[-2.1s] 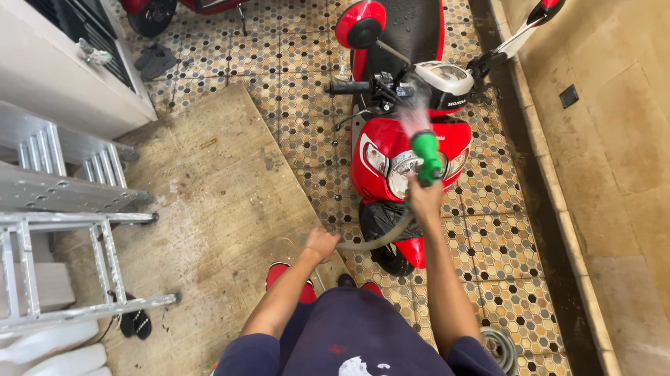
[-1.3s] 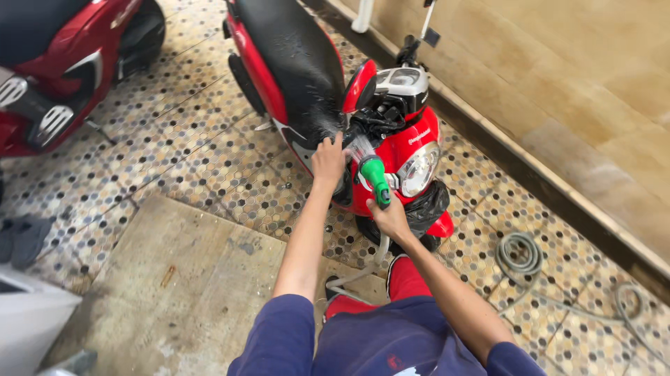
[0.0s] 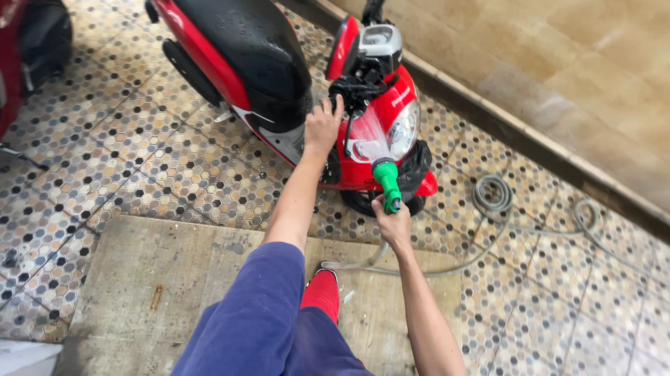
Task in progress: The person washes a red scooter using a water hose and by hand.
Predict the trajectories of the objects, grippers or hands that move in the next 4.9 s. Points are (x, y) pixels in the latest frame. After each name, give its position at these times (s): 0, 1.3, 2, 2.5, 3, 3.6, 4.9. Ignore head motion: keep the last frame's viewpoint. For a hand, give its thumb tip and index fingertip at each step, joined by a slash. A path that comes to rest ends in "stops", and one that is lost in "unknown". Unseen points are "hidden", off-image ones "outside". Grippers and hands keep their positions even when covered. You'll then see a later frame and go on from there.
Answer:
green spray nozzle: (388, 185) (382, 221) (402, 216) (408, 226) (404, 225) (414, 224) (396, 214)
grey water hose: (372, 262) (355, 280) (360, 276) (366, 281) (372, 249) (365, 242) (365, 250)
left hand: (333, 112)/(341, 95) (339, 145)/(343, 141) (379, 232)/(380, 230) (356, 298)/(354, 288) (366, 227)/(366, 226) (356, 223)/(355, 223) (354, 247)/(353, 243)
right hand: (374, 202)/(376, 198) (373, 232)/(373, 232) (393, 230)/(395, 230) (399, 235)/(402, 232) (395, 236)/(396, 233) (401, 228)/(402, 230) (390, 225)/(391, 225)

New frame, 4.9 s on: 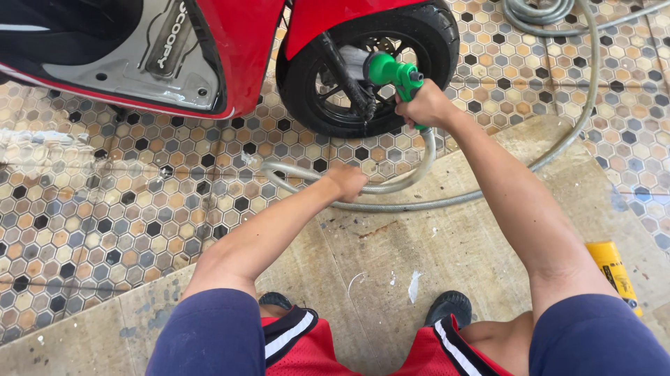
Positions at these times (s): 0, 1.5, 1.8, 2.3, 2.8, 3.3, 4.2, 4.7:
green spray nozzle: (397, 77) (459, 80) (464, 58) (412, 62) (459, 91) (387, 113) (434, 84) (414, 89)
grey water hose: (379, 188) (413, 193) (410, 180) (393, 180) (403, 193) (385, 215) (389, 194) (388, 199)
left hand: (358, 196)/(354, 191) (393, 202)/(387, 196) (406, 198)/(385, 177) (390, 194)/(366, 186) (394, 200)/(377, 182) (374, 232)/(360, 218) (361, 188)/(354, 194) (364, 200)/(357, 204)
right hand: (398, 108)/(398, 107) (457, 110)/(461, 113) (458, 91)/(457, 91) (413, 95)/(413, 92) (458, 113)/(454, 119) (396, 140)/(395, 140) (441, 114)/(438, 116) (418, 118)/(415, 112)

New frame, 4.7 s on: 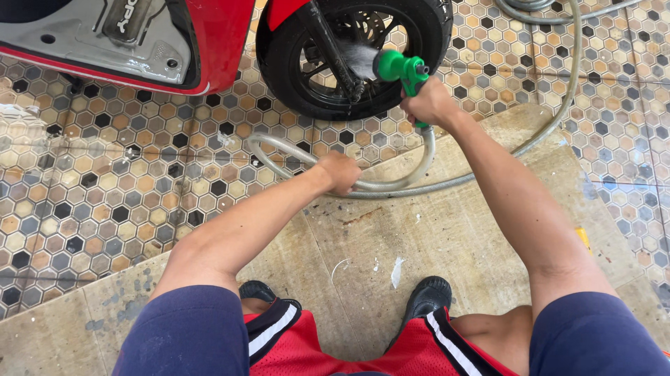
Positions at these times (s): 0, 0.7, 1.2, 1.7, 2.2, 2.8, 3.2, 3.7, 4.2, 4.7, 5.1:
green spray nozzle: (403, 72) (382, 70) (422, 85) (419, 40) (360, 98) (444, 38) (370, 51) (388, 96) (439, 27) (362, 42) (365, 39)
grey water hose: (373, 187) (360, 183) (384, 192) (373, 166) (364, 194) (379, 164) (347, 174) (367, 198) (373, 161) (342, 172) (343, 170)
left hand: (348, 188)/(341, 192) (332, 187)/(328, 181) (359, 194)/(357, 187) (339, 165)/(340, 170) (332, 198)/(334, 192) (348, 159)/(347, 167) (317, 180)/(311, 171) (335, 205)/(330, 193) (345, 167)/(339, 163) (317, 189)/(315, 164) (313, 186)/(312, 166)
right hand: (407, 103)/(404, 97) (385, 103)/(382, 95) (424, 117)/(426, 115) (416, 79)/(416, 74) (377, 124)/(373, 113) (442, 78)/(447, 78) (374, 85)/(374, 74) (393, 124)/(394, 126) (431, 63)/(434, 70) (366, 77)/(369, 71) (367, 76)/(372, 71)

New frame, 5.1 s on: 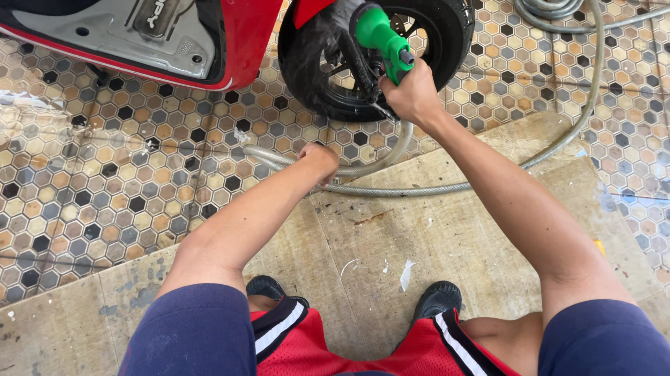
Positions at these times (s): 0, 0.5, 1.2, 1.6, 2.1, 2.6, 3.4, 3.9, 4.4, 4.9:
green spray nozzle: (384, 42) (443, 36) (387, 73) (332, 84) (335, 67) (296, 103) (318, 104) (445, 76) (449, 107) (394, 76)
grey water hose: (355, 171) (369, 162) (363, 192) (341, 202) (345, 187) (297, 209) (305, 217) (400, 169) (373, 203) (350, 202)
left hand: (324, 187)/(324, 167) (333, 167)/(328, 162) (331, 196)/(328, 194) (315, 216)/(304, 214) (346, 204)/(340, 179) (273, 92)/(316, 101) (295, 82)/(315, 100) (420, 157)/(413, 172) (336, 201)/(327, 185) (323, 215)/(304, 206)
right hand: (384, 78)/(390, 73) (422, 73)/(426, 71) (389, 107)/(387, 103) (338, 113)/(338, 106) (333, 105)/(332, 98) (300, 142)/(302, 126) (304, 133)/(310, 126) (418, 101)/(416, 108) (439, 131)/(438, 135) (387, 112)/(387, 113)

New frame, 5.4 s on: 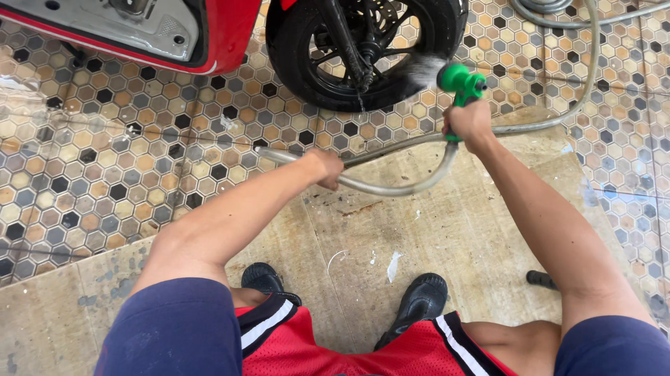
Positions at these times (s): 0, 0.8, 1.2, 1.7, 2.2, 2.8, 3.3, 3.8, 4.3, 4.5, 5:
green spray nozzle: (462, 86) (475, 33) (438, 89) (299, 60) (268, 42) (230, 68) (35, 35) outside outside outside outside
grey water hose: (365, 188) (366, 160) (388, 201) (289, 213) (264, 213) (254, 239) (149, 225) (161, 159) (180, 166) (202, 162) (189, 158)
left hand: (334, 190)/(326, 180) (329, 163)/(332, 166) (348, 194)/(345, 191) (267, 230)/(258, 219) (246, 134)/(242, 115) (256, 98)/(249, 71) (237, 105)/(243, 96) (123, 102)/(119, 89) (62, 66)/(39, 44) (102, 46)/(88, 37) outside
right hand: (445, 116)/(445, 117) (445, 66)/(449, 61) (436, 116)/(433, 121) (288, 96)/(289, 99) (265, 88)/(260, 84) (241, 108)/(240, 106) (70, 100)/(79, 94) (33, 31)/(33, 22) (56, 51)/(57, 41) (91, 47)/(97, 41) (109, 32)/(115, 34)

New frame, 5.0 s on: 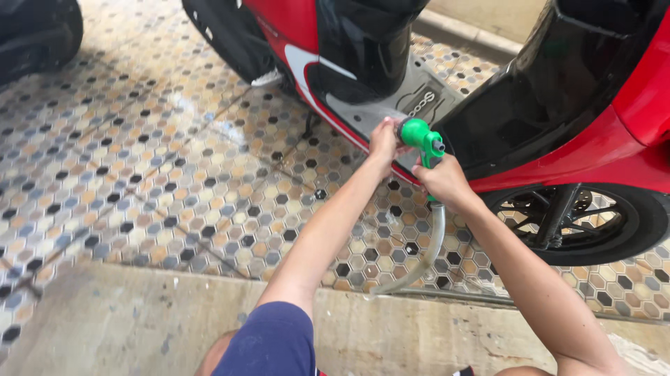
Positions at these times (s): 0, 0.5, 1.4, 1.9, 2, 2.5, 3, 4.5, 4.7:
green spray nozzle: (423, 141) (467, 162) (406, 130) (385, 133) (378, 118) (381, 94) (426, 112) (418, 136) (444, 149)
grey water hose: (419, 270) (415, 287) (380, 251) (372, 256) (368, 245) (362, 211) (377, 235) (380, 248) (391, 265)
left hand: (388, 123)/(398, 124) (432, 154)/(448, 163) (368, 194)/(370, 186) (369, 178)/(378, 162) (372, 171)/(382, 153) (375, 174)/(395, 153) (357, 166)/(381, 147) (373, 153)/(376, 135) (401, 186)/(414, 171)
right hand: (413, 170)/(414, 172) (444, 185)/(446, 184) (390, 159)/(394, 155) (371, 162)/(372, 156) (366, 150)/(367, 145) (367, 130)/(371, 125) (402, 147)/(403, 142) (401, 161)/(402, 164) (423, 180)/(422, 185)

